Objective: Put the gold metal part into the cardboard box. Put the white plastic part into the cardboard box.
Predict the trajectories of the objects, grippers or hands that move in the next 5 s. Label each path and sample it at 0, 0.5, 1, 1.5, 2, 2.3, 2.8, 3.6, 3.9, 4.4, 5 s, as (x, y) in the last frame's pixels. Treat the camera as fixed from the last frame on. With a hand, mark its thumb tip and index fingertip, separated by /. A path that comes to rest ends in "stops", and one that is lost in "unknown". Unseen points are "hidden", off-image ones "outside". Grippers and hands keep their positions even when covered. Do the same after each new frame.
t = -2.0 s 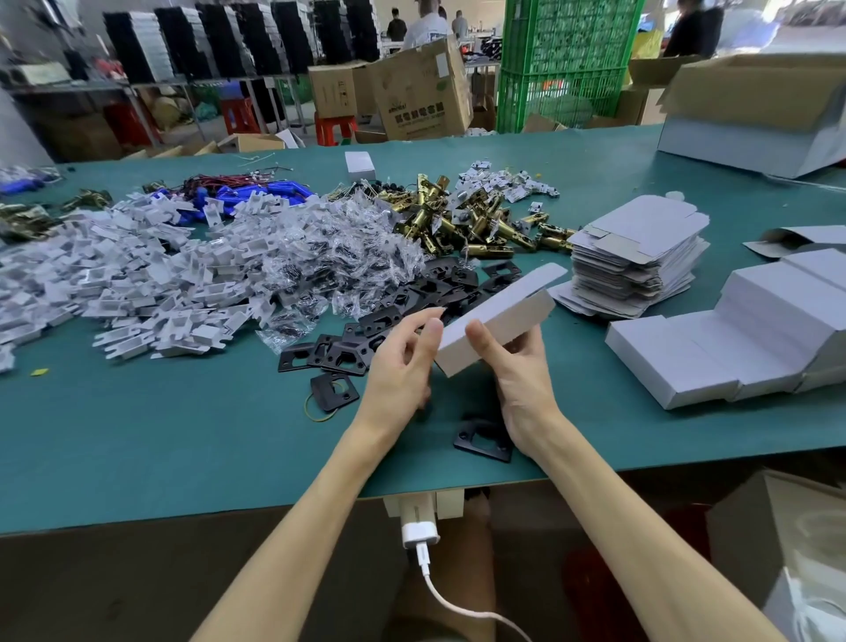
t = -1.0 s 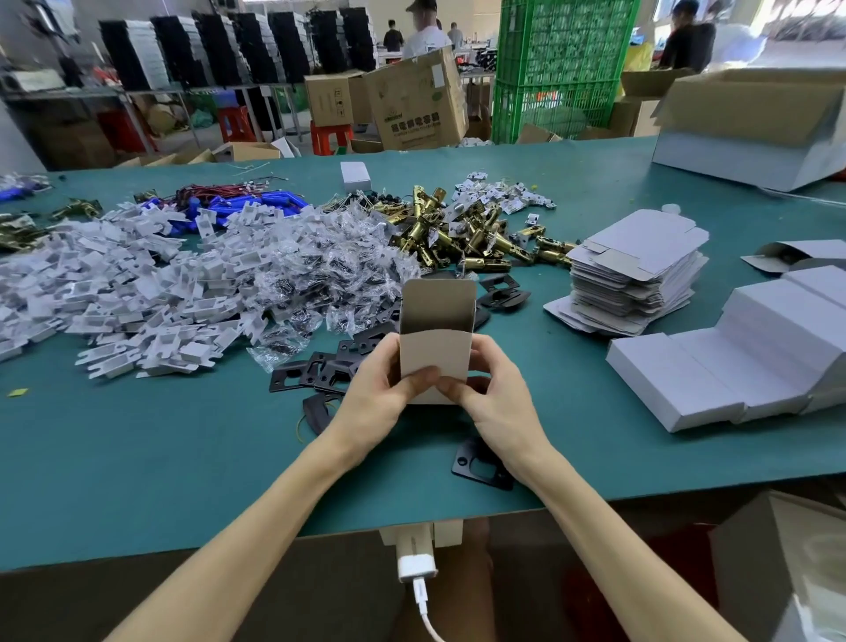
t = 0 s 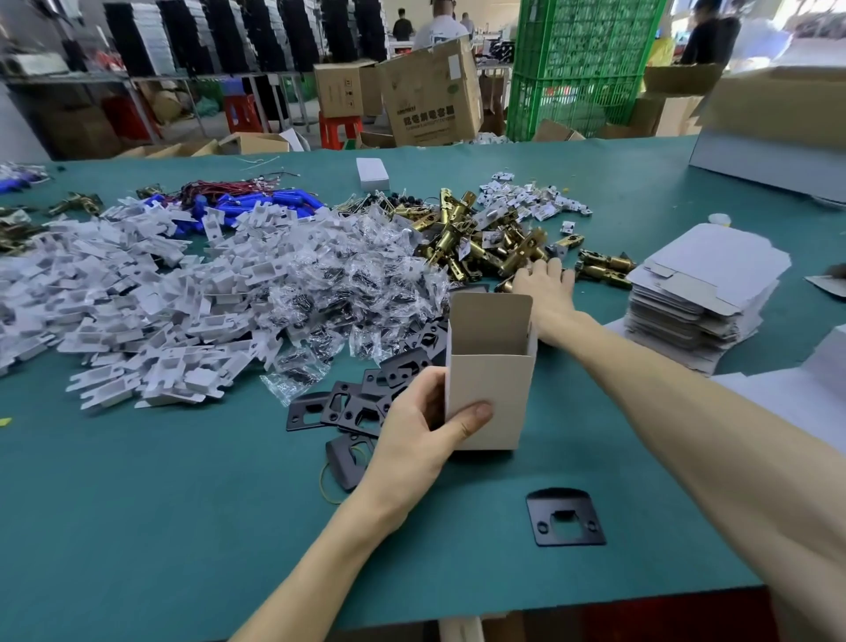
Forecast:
small white cardboard box: (489, 385) (473, 377) (483, 393) (489, 408) (493, 415) (491, 416) (490, 401) (490, 388) (492, 390) (490, 390) (487, 395)
gold metal latch: hidden (537, 268) (500, 297) (492, 340) hidden hidden hidden hidden hidden hidden hidden
white plastic part: hidden hidden hidden hidden hidden hidden hidden hidden hidden (229, 383) (489, 301)
left hand: (484, 407)/(472, 381) (475, 392)/(464, 369) (484, 411)/(471, 381) (494, 423)/(479, 389) (498, 434)/(484, 388) (494, 429)/(483, 391) (491, 419)/(479, 385) (488, 416)/(462, 380) (486, 414)/(462, 376) (486, 420)/(468, 386) (492, 427)/(472, 386)
right hand: (521, 292)/(528, 281) (528, 240)/(535, 253) (508, 290)/(497, 263) (484, 361)/(473, 346) (477, 343)/(463, 335) (479, 339)/(467, 345) (558, 301)/(552, 291) (255, 384)/(215, 346) (255, 385)/(228, 359) (250, 391)/(251, 390) (501, 303)/(474, 277)

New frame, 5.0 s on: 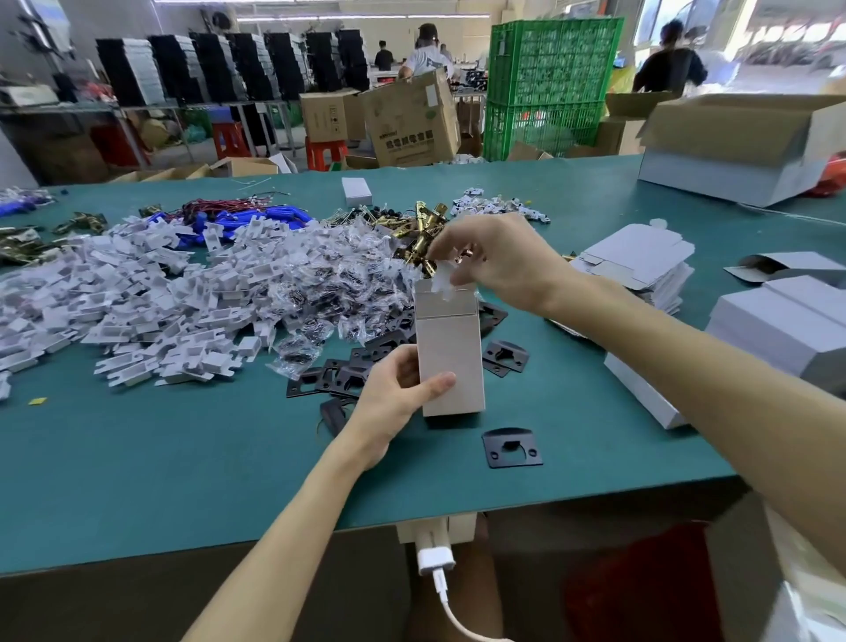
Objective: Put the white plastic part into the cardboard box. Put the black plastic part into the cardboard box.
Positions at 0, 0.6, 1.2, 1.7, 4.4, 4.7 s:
black strike plate: (512, 447) (512, 447) (515, 451) (468, 294) hidden hidden
small clear bag of screws: (295, 357) (295, 357) (295, 357) (295, 357) (325, 299) (437, 291)
right hand: (455, 279)/(433, 260) (486, 287)/(465, 287) (501, 460)/(509, 425) (489, 308)/(475, 298) (321, 296)/(329, 297) (440, 285)/(441, 279)

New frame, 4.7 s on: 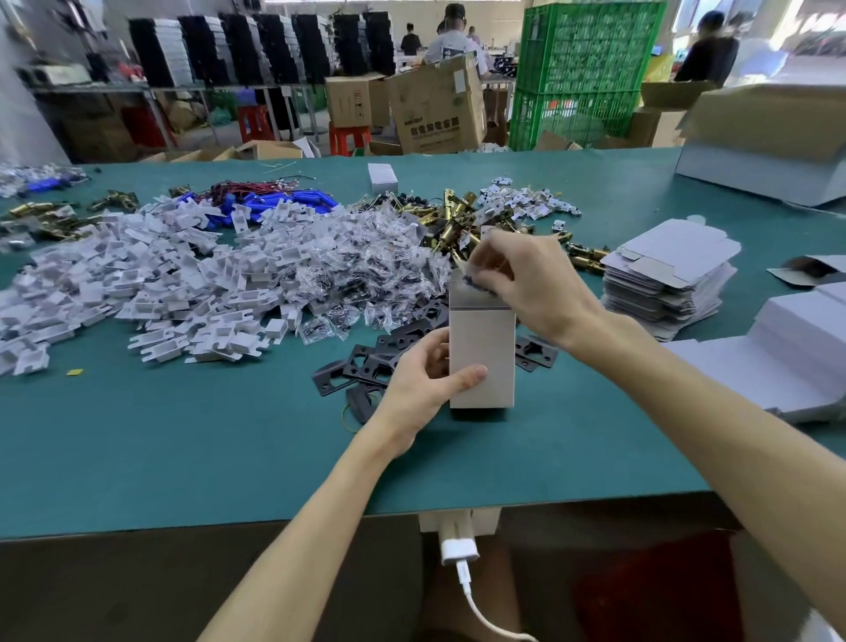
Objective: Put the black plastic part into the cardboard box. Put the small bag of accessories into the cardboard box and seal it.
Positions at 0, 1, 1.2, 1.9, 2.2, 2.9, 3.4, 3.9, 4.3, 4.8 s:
small white cardboard box: (482, 349) (480, 349) (483, 351) (483, 352) (482, 349) (474, 400) (498, 410) (494, 412) (488, 416) (498, 416)
left hand: (482, 371)/(467, 334) (483, 365)/(447, 292) (484, 366)/(449, 293) (483, 365)/(450, 292) (480, 360)/(454, 293) (460, 345)/(473, 322) (466, 350)/(468, 351) (465, 351)/(465, 359) (466, 357)/(451, 366) (476, 355)/(470, 366)
right hand: (474, 275)/(475, 268) (498, 316)/(491, 298) (502, 296)/(492, 295) (502, 303)/(489, 293) (503, 326)/(517, 294) (497, 361)/(488, 352) (500, 364)/(498, 355) (500, 361)/(493, 360) (491, 368)/(483, 364) (500, 362)/(496, 354)

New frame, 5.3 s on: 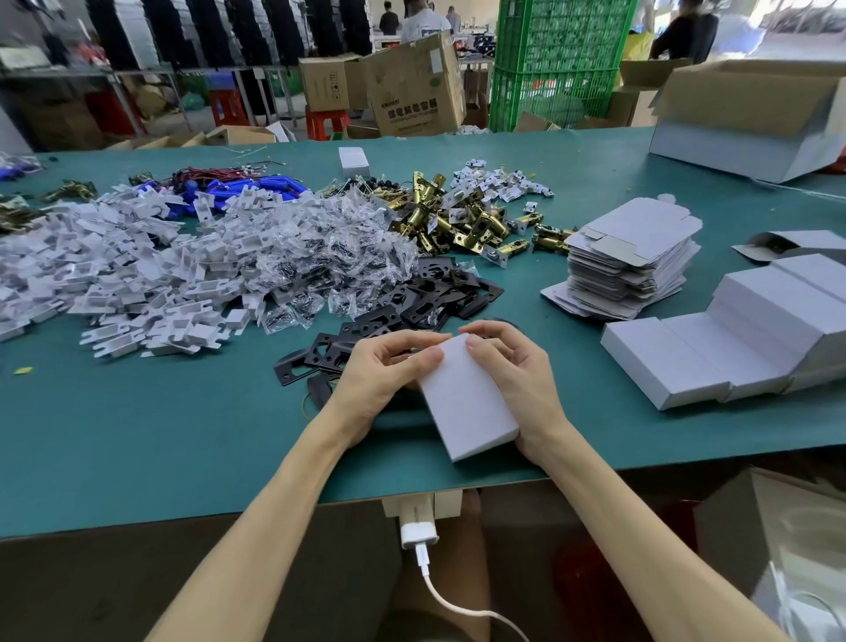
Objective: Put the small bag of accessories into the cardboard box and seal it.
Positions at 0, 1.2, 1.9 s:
small white cardboard box: (467, 396) (527, 333) (661, 332)
left hand: (438, 352)/(446, 340) (419, 335)/(433, 342) (419, 338)/(435, 338)
right hand: (469, 342)/(465, 338) (512, 358)/(533, 299) (648, 333)/(667, 295)

